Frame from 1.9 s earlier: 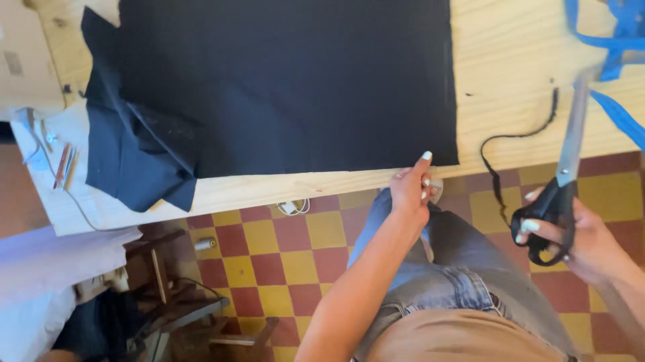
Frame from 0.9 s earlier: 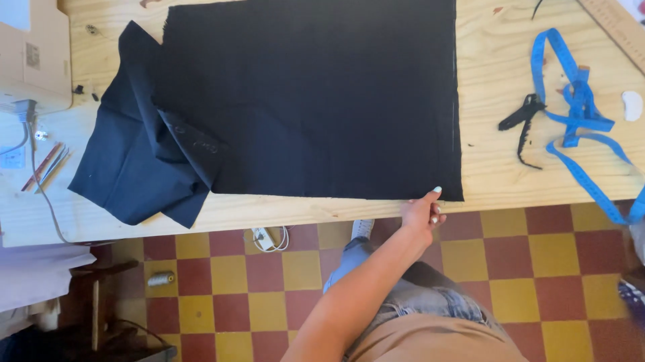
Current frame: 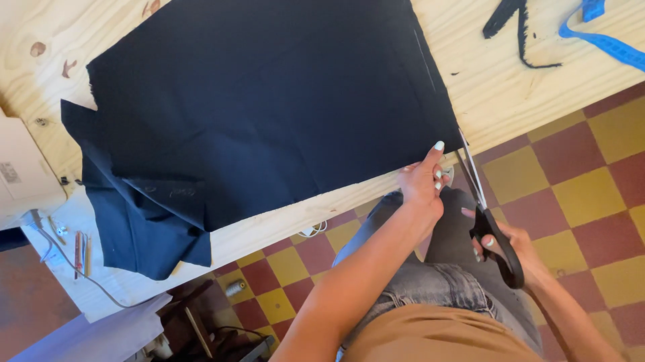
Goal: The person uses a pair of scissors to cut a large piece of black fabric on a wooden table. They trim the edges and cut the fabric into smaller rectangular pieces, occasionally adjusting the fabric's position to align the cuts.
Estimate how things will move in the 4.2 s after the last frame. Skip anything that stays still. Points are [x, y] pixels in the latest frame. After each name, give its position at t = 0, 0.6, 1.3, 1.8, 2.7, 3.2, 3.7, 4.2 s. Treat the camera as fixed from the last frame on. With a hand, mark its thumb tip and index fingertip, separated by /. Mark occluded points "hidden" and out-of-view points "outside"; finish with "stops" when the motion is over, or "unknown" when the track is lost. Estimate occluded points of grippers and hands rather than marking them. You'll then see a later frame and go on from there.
black-handled scissors: [483, 209] [484, 198] [476, 189] [469, 181] [467, 169] [465, 157] [462, 152] [457, 137]
large black fabric piece: [272, 90] [272, 98] [268, 96] [269, 94] [262, 100] [258, 102] [256, 106] [250, 102]
right hand: [483, 236]/[466, 211] [479, 226]/[472, 213] [470, 217]/[462, 206] [461, 210]/[457, 202] [458, 201]/[454, 193] [458, 186]/[451, 180] [455, 183]/[452, 182] [450, 167]/[449, 173]

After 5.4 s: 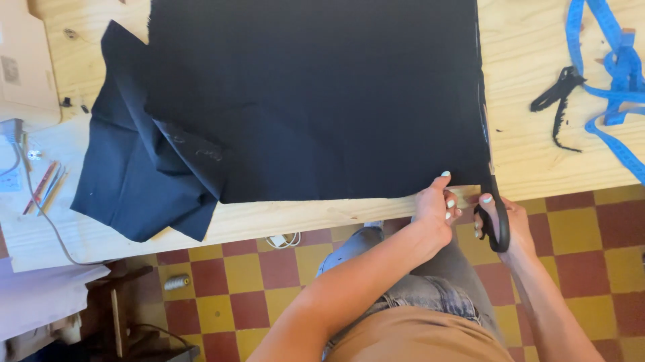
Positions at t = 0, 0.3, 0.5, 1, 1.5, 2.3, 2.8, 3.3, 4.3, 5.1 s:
black-handled scissors: [491, 173] [490, 171] [489, 179] [490, 193] [489, 184] [488, 167] [489, 165] [492, 141] [493, 141] [487, 104]
large black fabric piece: [317, 85] [318, 92] [319, 90] [326, 92] [332, 76] [327, 76] [327, 76] [324, 74] [326, 81] [327, 79]
left hand: [448, 174]/[446, 193] [468, 201]/[478, 181] [451, 202]/[457, 165] [440, 193]/[465, 165] [442, 178]/[464, 157] [447, 181]/[468, 159] [449, 181]/[469, 158] [452, 177]/[471, 154] [456, 174]/[475, 149] [455, 175]/[476, 151]
right hand: [480, 196]/[478, 209] [487, 193]/[481, 213] [484, 199]/[472, 210] [487, 216]/[476, 225] [485, 206]/[472, 211] [475, 191]/[476, 205] [477, 188]/[478, 204] [482, 160]/[484, 182] [481, 169]/[479, 165] [480, 129]/[485, 149]

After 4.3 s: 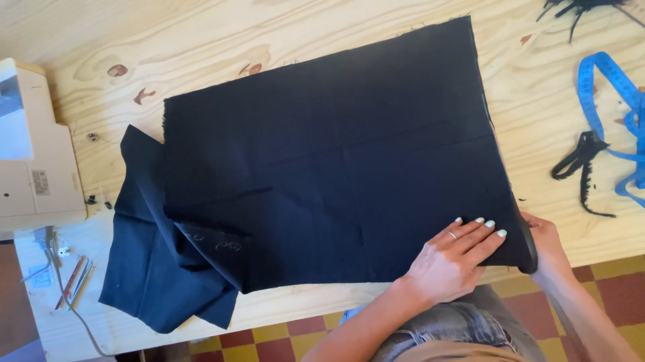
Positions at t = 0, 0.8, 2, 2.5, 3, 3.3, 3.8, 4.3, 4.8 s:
black-handled scissors: [515, 199] [504, 166] [499, 156] [503, 158] [502, 155] [504, 150] [501, 133] [524, 177] [518, 152]
left hand: [484, 258]/[502, 235] [483, 261]/[503, 238] [475, 258]/[495, 232] [475, 254]/[496, 229] [477, 254]/[495, 229] [477, 251]/[496, 227] [480, 252]/[498, 226] [464, 247]/[479, 217] [444, 237]/[455, 207]
right hand: [507, 228]/[503, 224] [500, 192]/[508, 211] [495, 185]/[503, 199] [496, 189]/[497, 196] [498, 191]/[494, 192] [495, 183]/[493, 186] [498, 156]/[502, 174] [528, 198]/[508, 213] [522, 168]/[497, 187]

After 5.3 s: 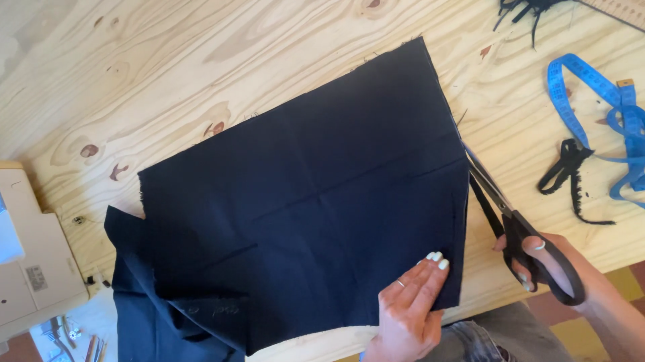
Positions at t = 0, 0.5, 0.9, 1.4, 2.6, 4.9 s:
black-handled scissors: [507, 212] [487, 183] [479, 187] [592, 163] [643, 228] hidden
long black fabric strip: [488, 209] [488, 209] [488, 209] [488, 209] [488, 209] outside
left hand: [425, 293]/[446, 265] [437, 235]/[449, 210] [429, 102]/[423, 69] [450, 114]/[443, 107] [456, 77]/[477, 55] [631, 136]/outside
right hand: [528, 234]/[495, 250] [499, 207]/[478, 216] [466, 219]/[485, 216] [565, 190]/[565, 195] [633, 247]/[606, 228] unknown

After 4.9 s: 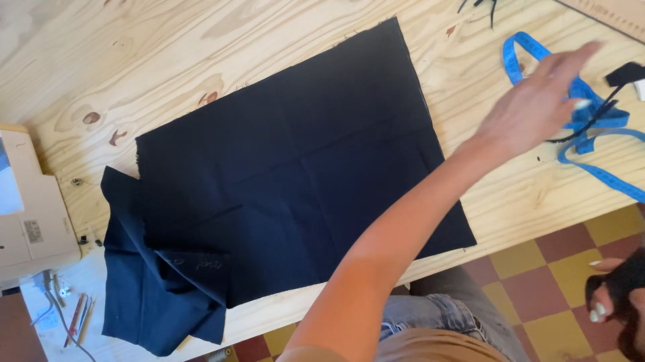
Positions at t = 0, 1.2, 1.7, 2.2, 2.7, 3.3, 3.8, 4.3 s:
black-handled scissors: hidden [515, 186] [481, 183] [478, 188] [469, 189] [446, 143] [438, 133] [434, 125]
large black fabric piece: [299, 166] [297, 167] [290, 166] [289, 159] [288, 162] [285, 168] stops
long black fabric strip: [611, 99] [418, 85] stops
left hand: [564, 103]/[588, 49] [442, 225]/[447, 212] [341, 166]/[343, 149] [418, 169]/[428, 147] [404, 141]/[409, 123] [406, 151]/[409, 126] stops

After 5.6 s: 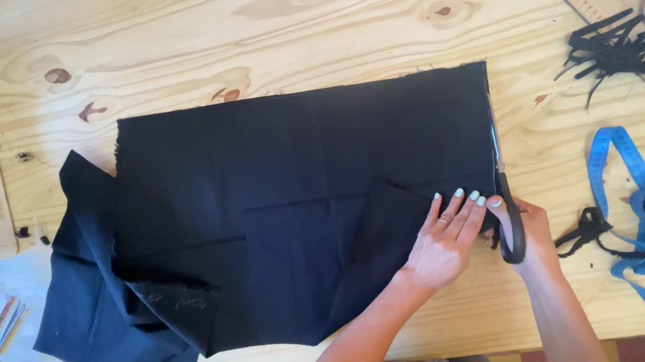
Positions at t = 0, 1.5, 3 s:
black-handled scissors: [500, 169] [496, 133] outside
large black fabric piece: [307, 203] [302, 206] [306, 222]
left hand: [459, 227]/[481, 203] [457, 231]/[482, 206] [419, 254]/[393, 215]
right hand: [488, 196]/[488, 213] [484, 159]/[513, 185] [621, 361]/[603, 355]

